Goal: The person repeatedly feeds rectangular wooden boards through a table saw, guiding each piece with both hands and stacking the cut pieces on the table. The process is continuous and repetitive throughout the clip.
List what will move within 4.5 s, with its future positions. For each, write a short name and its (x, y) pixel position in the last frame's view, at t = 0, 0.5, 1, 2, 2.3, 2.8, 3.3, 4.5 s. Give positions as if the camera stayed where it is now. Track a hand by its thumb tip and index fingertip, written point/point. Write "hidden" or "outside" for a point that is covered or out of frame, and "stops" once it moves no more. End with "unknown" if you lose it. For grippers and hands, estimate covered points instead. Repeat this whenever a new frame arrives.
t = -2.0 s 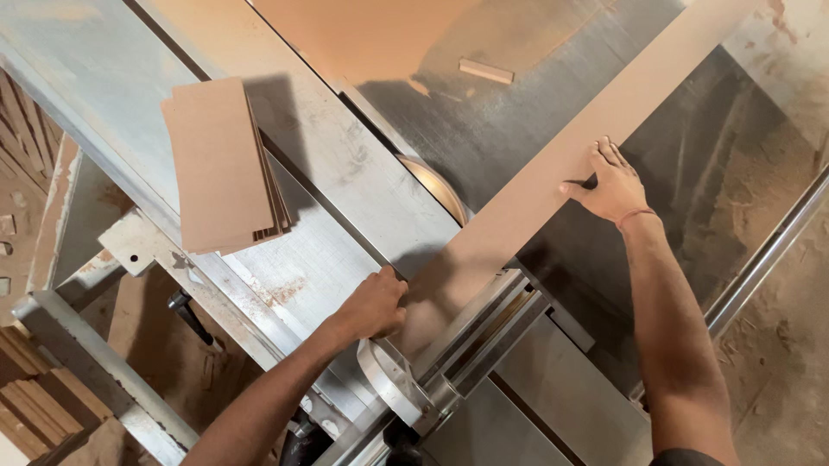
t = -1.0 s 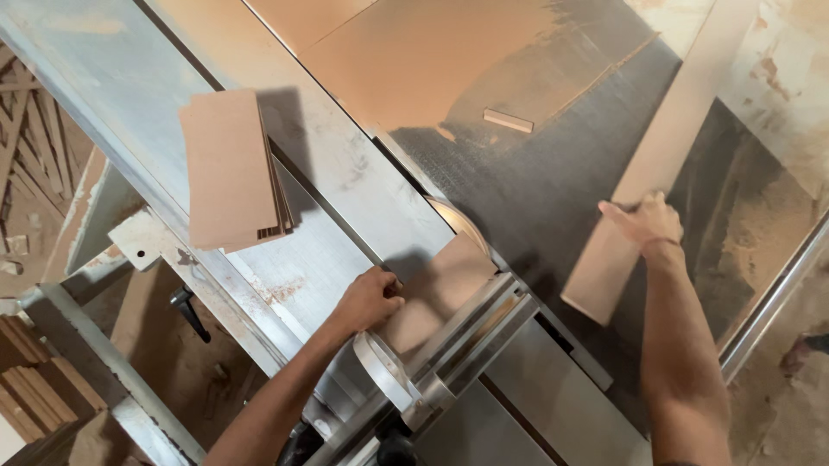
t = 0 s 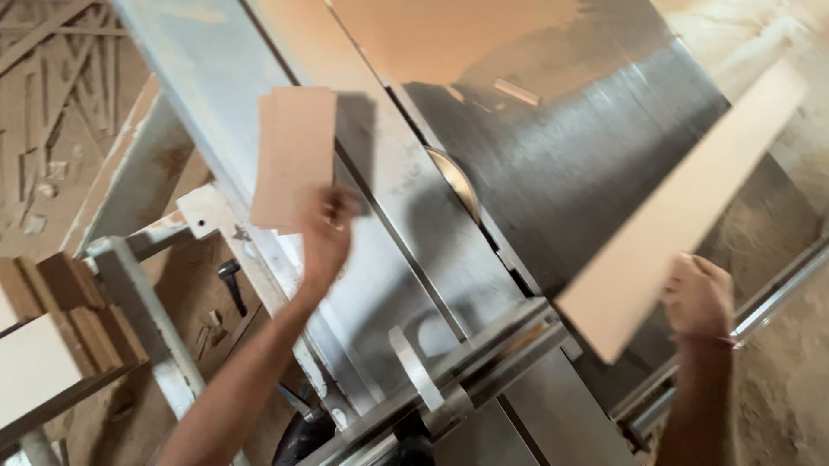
long MDF strip: (680, 214) (610, 201) (601, 203) (675, 192) (690, 220) (700, 229) (607, 240) (568, 230)
short cut MDF piece: hidden hidden hidden (470, 297) (464, 298) (314, 161) (290, 150) (290, 150)
sliding saw table with crosscut fence: (356, 239) (356, 239) (364, 212) (361, 226) (348, 229) (349, 233) (349, 233) (356, 223)
left hand: (351, 199)/(349, 190) (433, 287)/(442, 280) (423, 309)/(422, 304) (429, 302)/(422, 308) (439, 308)/(432, 293) (283, 189)/(275, 174) (453, 259)/(459, 260) (437, 318)/(425, 309)
right hand: (680, 259)/(667, 267) (660, 209)/(661, 211) (598, 224)/(626, 191) (632, 224)/(652, 219) (636, 245)/(675, 250) (711, 293)/(700, 306) (597, 283)/(582, 294) (590, 224)/(618, 186)

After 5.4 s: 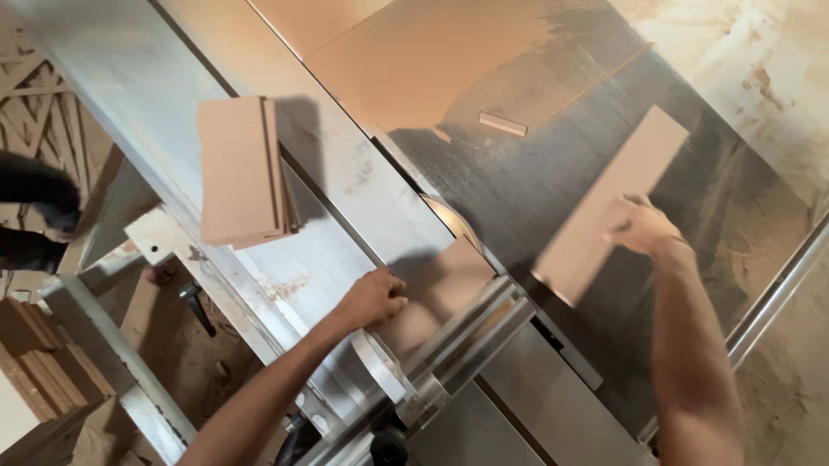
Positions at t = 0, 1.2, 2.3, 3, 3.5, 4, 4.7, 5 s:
long MDF strip: (611, 205) (583, 245) (473, 257) (486, 245) (535, 206) (593, 283) (610, 273) (562, 228)
short cut MDF piece: (438, 295) (230, 175) (230, 175) (230, 175) (230, 175) (230, 175) hidden hidden
short cut MDF piece: hidden hidden hidden hidden (429, 293) (418, 299) (247, 169) (228, 175)
sliding saw table with crosscut fence: (304, 233) (292, 243) (301, 232) (303, 234) (293, 236) (275, 245) (295, 229) (295, 229)
left hand: (403, 302)/(401, 291) (380, 266)/(380, 260) (401, 307)/(391, 300) (396, 315)/(386, 305) (394, 303)/(391, 293) (395, 303)/(389, 288) (217, 191)/(200, 177) (274, 222)/(270, 209)
right hand: (608, 236)/(617, 198) (607, 251)/(599, 255) (547, 221)/(551, 183) (540, 219)/(546, 182) (560, 215)/(582, 170) (614, 266)/(622, 224) (667, 227)/(668, 236) (622, 216)/(621, 208)

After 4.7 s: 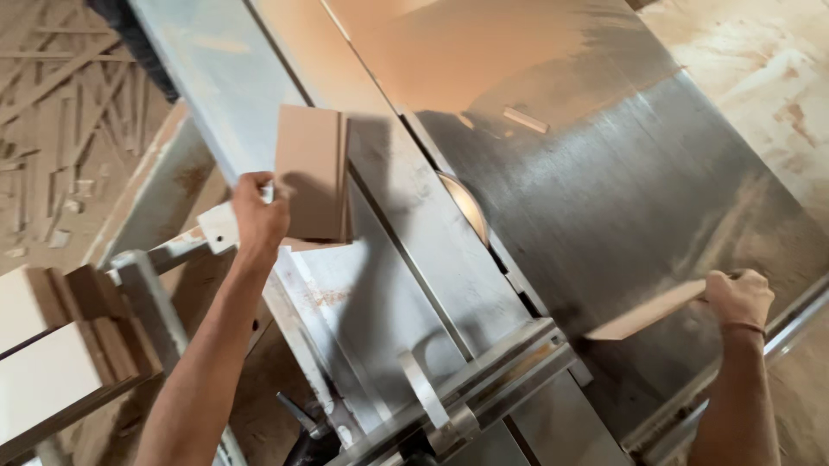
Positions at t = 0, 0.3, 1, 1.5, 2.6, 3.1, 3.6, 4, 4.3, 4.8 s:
long MDF strip: (650, 311) (603, 260) (494, 304) (484, 318) (482, 319) (475, 318) (460, 271) (313, 186) (298, 184) (298, 184)
long MDF strip: (41, 379) (41, 379) (41, 379) (41, 379) (41, 379) (41, 379) (41, 379) (41, 379) (41, 379) outside
short cut MDF piece: (308, 172) (291, 177) (291, 177) (291, 177) (291, 177) (291, 177) (291, 177) hidden hidden hidden
sliding saw table with crosscut fence: (369, 246) (369, 246) (369, 246) (369, 246) (360, 259) (352, 255) (343, 272) (355, 266) (350, 254) (350, 254)
metal flip stop: (425, 388) (425, 388) (425, 388) (425, 388) (425, 388) (425, 388) (425, 388) (425, 388) (425, 388) (454, 374)
left hand: (279, 191)/(264, 177) (335, 230)/(334, 217) (447, 309)/(445, 287) (434, 330)/(420, 326) (447, 328)/(431, 318) (445, 323)/(431, 310) (420, 284)/(420, 262) (291, 196)/(284, 175) (244, 250)/(220, 224) (173, 424)/(122, 374)
right hand: (716, 272)/(714, 281) (668, 256)/(668, 247) (579, 282)/(577, 275) (565, 381)/(560, 375) (466, 357)/(488, 353) (467, 358)/(480, 353) (484, 378)/(487, 380) (489, 369)/(494, 374) (526, 344)/(508, 332) (478, 373)/(492, 339)

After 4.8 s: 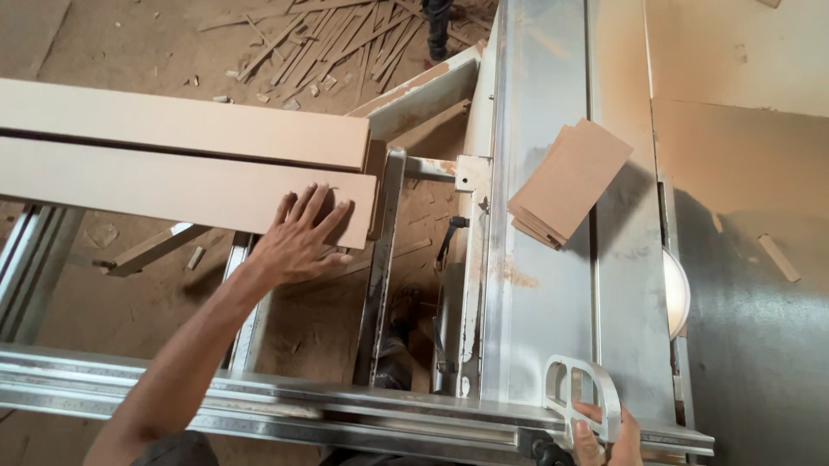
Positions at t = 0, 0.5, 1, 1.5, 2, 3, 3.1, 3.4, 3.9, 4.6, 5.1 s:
long MDF strip: (181, 189) (307, 266) (456, 336) (485, 342) (486, 342) (507, 304) (528, 320) (725, 401) outside (774, 382) (778, 378)
sliding saw table with crosscut fence: (570, 252) (570, 252) (570, 252) (570, 252) (547, 231) (528, 235) (528, 235) (528, 235) (528, 235) (528, 235) (537, 229)
metal flip stop: (582, 399) (591, 410) (574, 406) (536, 384) stops
left hand: (348, 261)/(344, 201) (465, 333)/(472, 277) (454, 338)/(457, 314) (443, 340)/(448, 320) (437, 336)/(436, 315) (518, 285)/(489, 235) (623, 306)/(620, 241) outside (676, 417)/(677, 400) (571, 342)/(576, 331) (573, 340)/(562, 334)
right hand: (584, 416)/(606, 400) outside/(590, 438) outside/(584, 432) (591, 365)/(613, 362) (582, 363)/(599, 369) (664, 412)/(737, 395) (629, 444)/(662, 410) outside outside/(750, 459) (773, 375)/(813, 372) (756, 381)/(804, 373)

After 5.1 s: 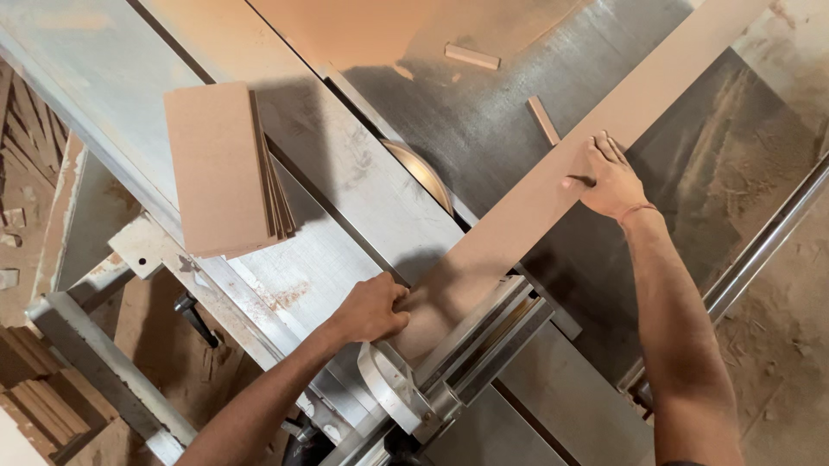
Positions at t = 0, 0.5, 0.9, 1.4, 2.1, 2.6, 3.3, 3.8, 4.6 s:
long MDF strip: (576, 166) (580, 158) (623, 127) (659, 128) (677, 153) (561, 178) (558, 171) (559, 177) (646, 162)
short cut MDF piece: hidden hidden (445, 289) (435, 295) (226, 177) (208, 174) stops
sliding saw table with crosscut fence: (295, 239) (293, 241) (293, 241) (275, 257) (286, 261) (286, 261) (286, 239) (290, 246) (279, 248)
left hand: (399, 317)/(392, 314) (402, 320)/(397, 311) (400, 316)/(394, 312) (400, 311)/(394, 295) (171, 208)/(139, 184) (406, 306)/(414, 277) (391, 311)/(396, 299) (397, 311)/(403, 297) (404, 309)/(401, 297)
right hand: (565, 183)/(590, 141) (563, 176)/(588, 133) (570, 169)/(595, 134) (612, 202)/(633, 196) (685, 226)/(673, 239) (601, 222)/(593, 237) (558, 193)/(580, 153) (557, 190)/(580, 148) (613, 220)/(621, 208)

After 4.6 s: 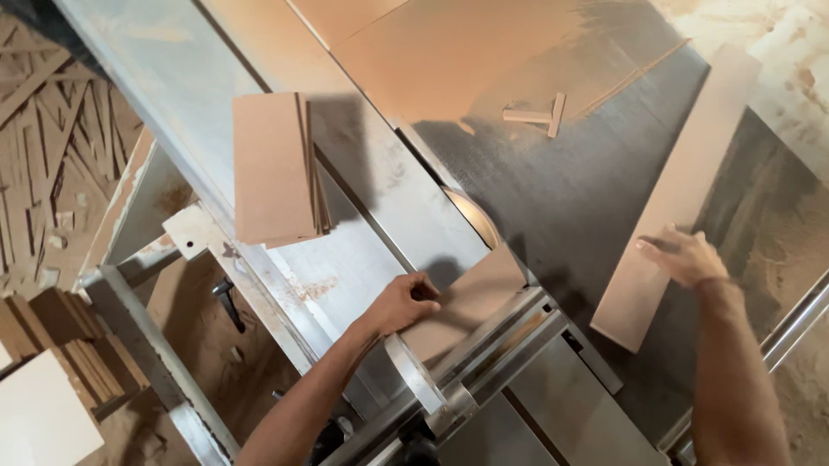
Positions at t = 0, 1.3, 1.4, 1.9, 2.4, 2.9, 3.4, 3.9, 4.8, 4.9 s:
long MDF strip: (676, 197) (648, 197) (617, 206) (555, 233) (558, 229) (563, 228) (631, 213) (658, 257) (555, 254) (538, 254)
short cut MDF piece: (464, 304) (281, 165) (281, 165) (281, 165) (281, 165) (281, 165) (281, 165) (281, 165) hidden hidden
short cut MDF piece: hidden hidden hidden hidden hidden hidden (463, 302) (451, 249) (281, 162) (281, 162)
left hand: (436, 305)/(434, 296) (447, 277)/(453, 265) (471, 277)/(472, 260) (429, 304)/(435, 286) (431, 304)/(429, 293) (433, 307)/(429, 297) (436, 305)/(428, 292) (411, 267)/(407, 237) (470, 277)/(474, 273) (461, 291)/(465, 272)
right hand: (642, 249)/(650, 239) (651, 228)/(646, 229) (610, 241)/(603, 244) (623, 194)/(643, 185) (585, 223)/(614, 187) (582, 222)/(611, 185) (627, 246)/(645, 203) (631, 239)/(677, 239) (598, 250)/(589, 251) (621, 247)/(607, 253)

